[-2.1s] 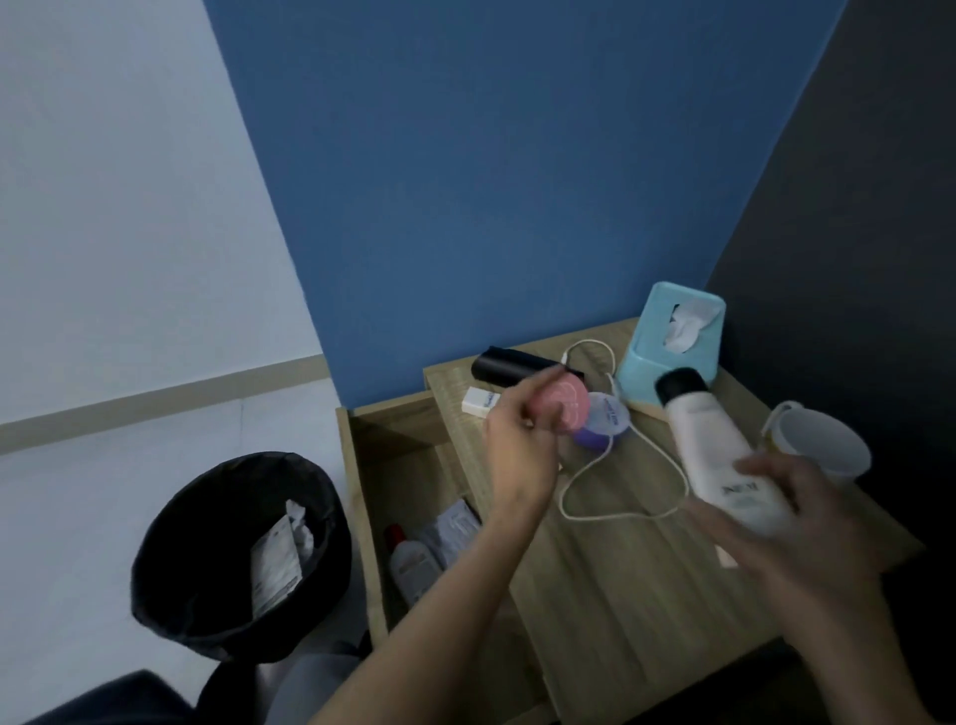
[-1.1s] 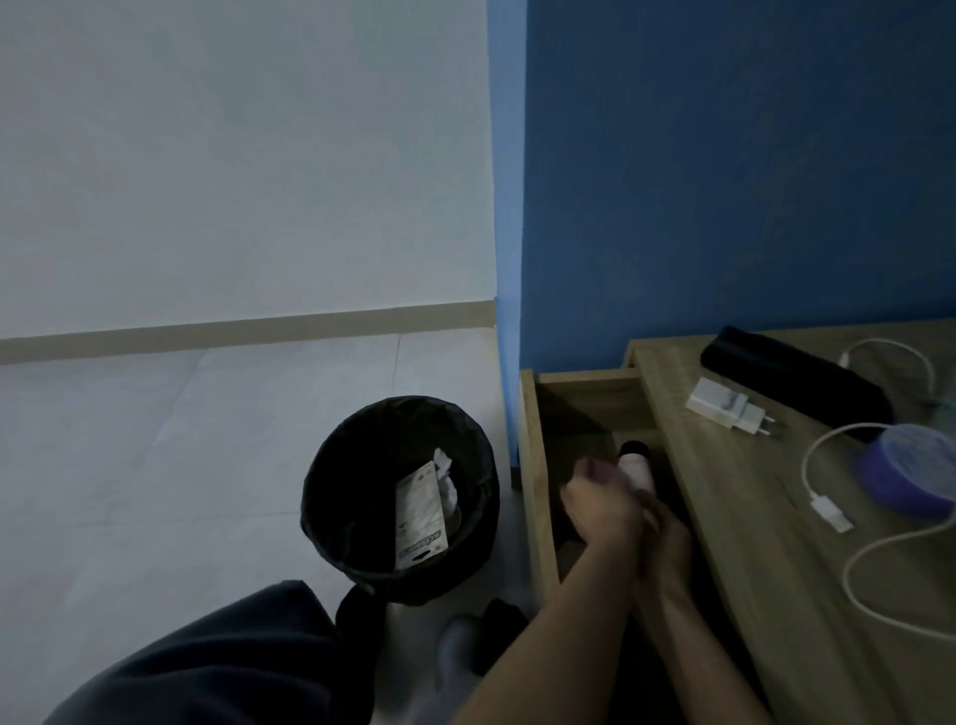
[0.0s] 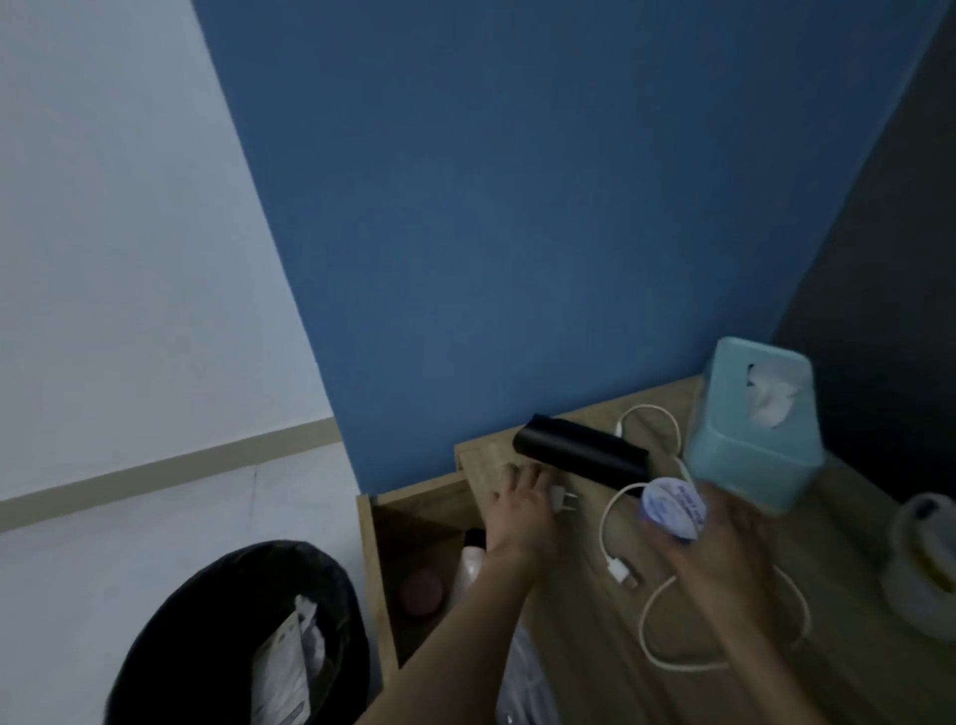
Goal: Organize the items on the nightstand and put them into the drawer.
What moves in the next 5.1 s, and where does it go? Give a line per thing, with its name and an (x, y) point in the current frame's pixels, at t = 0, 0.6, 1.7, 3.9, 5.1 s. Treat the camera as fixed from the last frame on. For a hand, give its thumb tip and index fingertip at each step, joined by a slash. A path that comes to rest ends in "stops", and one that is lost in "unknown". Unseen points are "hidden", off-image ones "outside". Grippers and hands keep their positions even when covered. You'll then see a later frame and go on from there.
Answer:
white charger plug: (557, 498) (560, 535) (495, 433) hidden hidden
purple round container: (672, 510) (674, 513) (714, 405) hidden hidden
black pouch: (581, 453) (581, 453) (581, 453) (581, 453) (585, 474)
left hand: (550, 510)/(553, 465) (579, 545)/(558, 504) (534, 435)/(504, 391) (475, 668)/(469, 625) (547, 480)/(548, 439)
right hand: (641, 521)/(687, 500) (635, 532)/(694, 508) (668, 455)/(705, 369) outside/(529, 646) (600, 496)/(619, 454)

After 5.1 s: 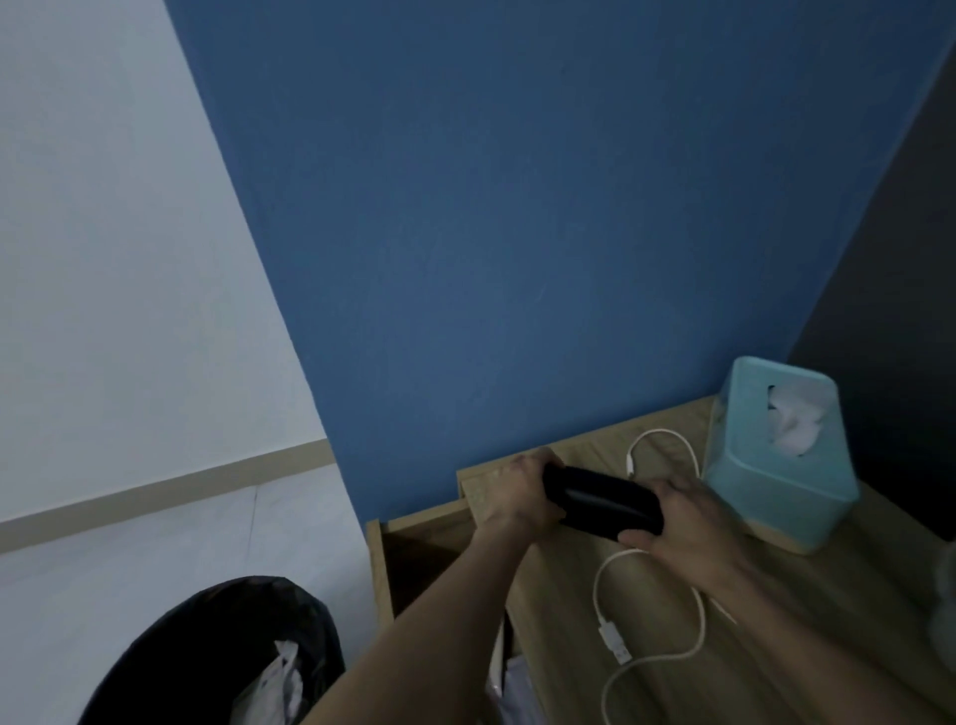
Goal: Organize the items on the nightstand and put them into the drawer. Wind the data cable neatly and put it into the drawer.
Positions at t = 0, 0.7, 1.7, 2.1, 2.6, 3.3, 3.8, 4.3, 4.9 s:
black pouch: (602, 502) (507, 513) outside (464, 695) outside outside outside hidden hidden
white data cable: (672, 605) (672, 605) (672, 605) (672, 605) (672, 605) (737, 649) hidden hidden hidden
wooden drawer: (433, 605) (433, 605) outside outside outside outside outside hidden hidden
left hand: (560, 508)/(561, 463) (465, 424)/(431, 385) (356, 613)/(372, 606) (371, 622)/(392, 612) (408, 594)/(424, 577) (634, 589)/(651, 573) unknown
right hand: (618, 526)/(637, 480) (584, 567)/(543, 519) outside (509, 719)/(514, 704) outside/(498, 724) (798, 577)/(778, 566) unknown

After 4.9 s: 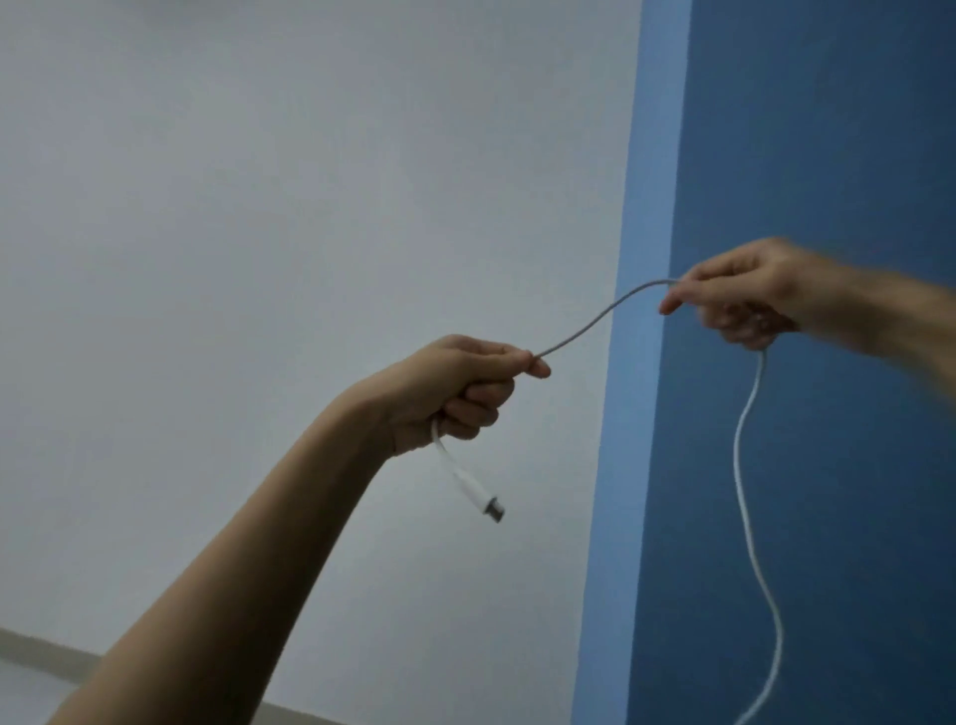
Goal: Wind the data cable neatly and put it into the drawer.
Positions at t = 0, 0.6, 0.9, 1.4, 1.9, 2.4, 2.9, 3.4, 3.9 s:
white data cable: (654, 283) (639, 372) (585, 383) (586, 386) (529, 397) (544, 431) (560, 394) (525, 369) (533, 418)
left hand: (532, 355)/(548, 378) (557, 336)/(584, 355) (599, 397)/(649, 386) (574, 440)/(663, 381) (531, 398)/(613, 331) (578, 387)/(604, 431) (578, 420)/(639, 395) (570, 385)/(637, 334) (574, 398)/(617, 417)
right hand: (667, 297)/(661, 326) (600, 327)/(598, 348) (579, 308)/(577, 333) (549, 306)/(529, 311) (512, 434)/(498, 455) (545, 423)/(568, 435) (554, 339)/(566, 340) (539, 359)/(553, 385) (535, 420)/(529, 429)

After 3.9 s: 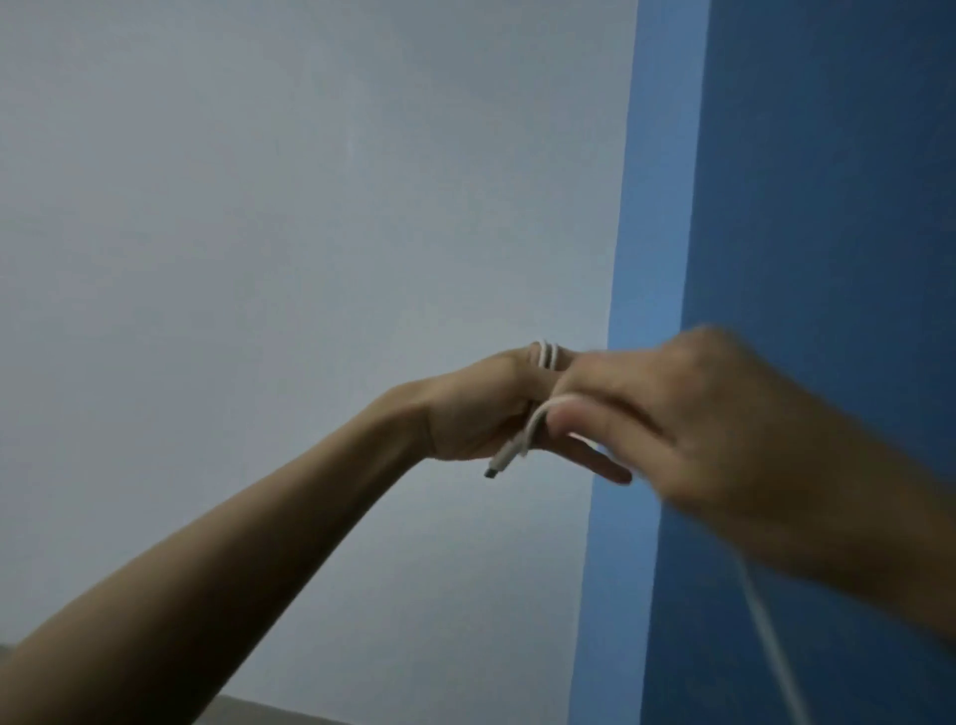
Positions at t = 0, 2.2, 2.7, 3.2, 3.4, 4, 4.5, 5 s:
white data cable: (538, 411) (512, 366) (568, 395) (541, 350) (504, 344) (553, 357) (571, 409) (563, 410)
left hand: (603, 384)/(671, 413) (539, 398)/(609, 320) (629, 414)/(694, 442) (594, 379)/(660, 292) (549, 376)/(605, 305) (616, 353)/(599, 412) (670, 403)/(606, 469) (612, 283)/(598, 435)
right hand: (548, 424)/(539, 439) (513, 487)/(487, 499) (612, 289)/(604, 315) (528, 417)/(520, 448) (528, 481)/(501, 491) (601, 331)/(573, 324) (616, 406)/(527, 357) (604, 376)/(580, 368)

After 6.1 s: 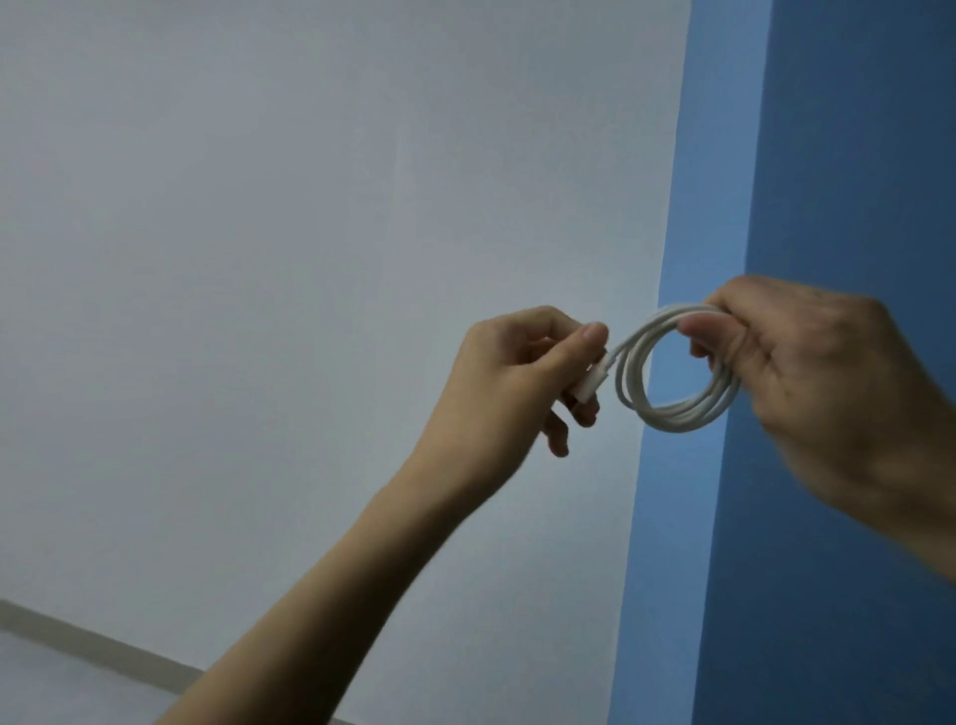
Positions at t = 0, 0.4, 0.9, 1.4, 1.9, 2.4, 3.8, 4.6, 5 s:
white data cable: (675, 368) (644, 393) (605, 417) (618, 414) (643, 420) (633, 397) (613, 383) (600, 376) (609, 400)
left hand: (605, 329)/(610, 376) (620, 387)/(615, 346) (544, 387)/(574, 358) (607, 376)/(597, 416) (634, 378)/(632, 404) (614, 353)/(649, 375) (603, 381)/(609, 371) (595, 370)/(597, 373) (612, 364)/(607, 385)
right hand: (687, 307)/(693, 355) (652, 336)/(664, 390) (605, 385)/(619, 417) (627, 372)/(625, 402) (634, 383)/(635, 412) (666, 357)/(646, 371) (633, 360)/(640, 345) (610, 432)/(593, 387) (617, 431)/(618, 410)

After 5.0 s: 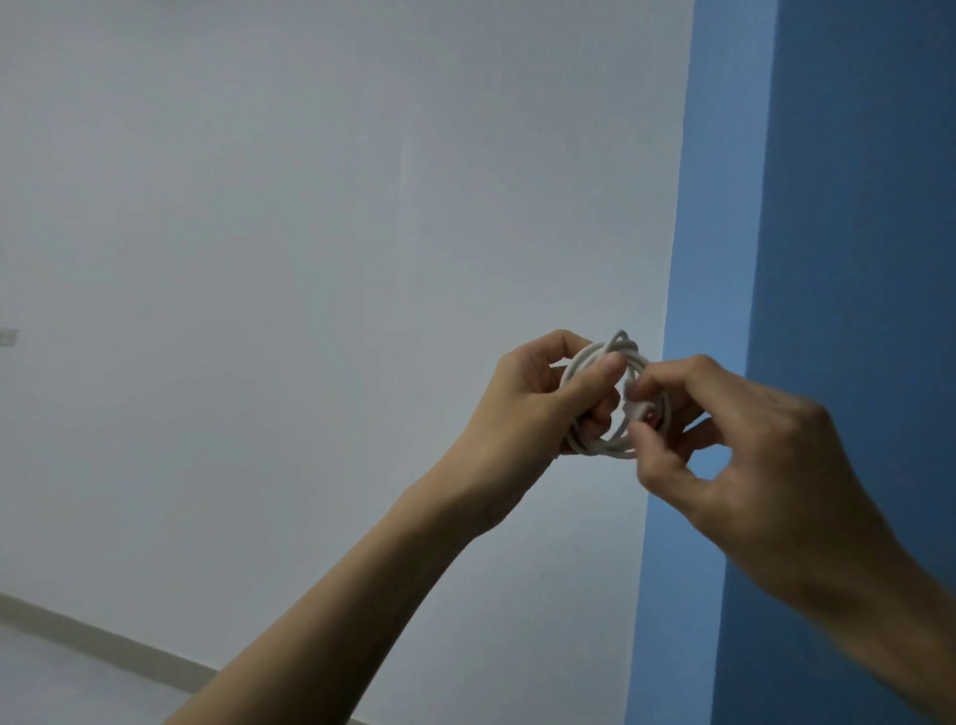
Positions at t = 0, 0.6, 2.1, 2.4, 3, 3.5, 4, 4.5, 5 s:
white data cable: (617, 396) (626, 396) (613, 438) (662, 430) (726, 445) outside outside outside outside
left hand: (619, 359)/(614, 381) (632, 349)/(628, 387) (619, 399)/(610, 432) (646, 412)/(647, 422) (690, 437)/(712, 454) (713, 641)/(762, 656) outside outside outside
right hand: (625, 427)/(626, 406) (632, 414)/(653, 413) (657, 481)/(636, 489) (667, 415)/(641, 445) (785, 450)/(726, 434) outside outside outside outside

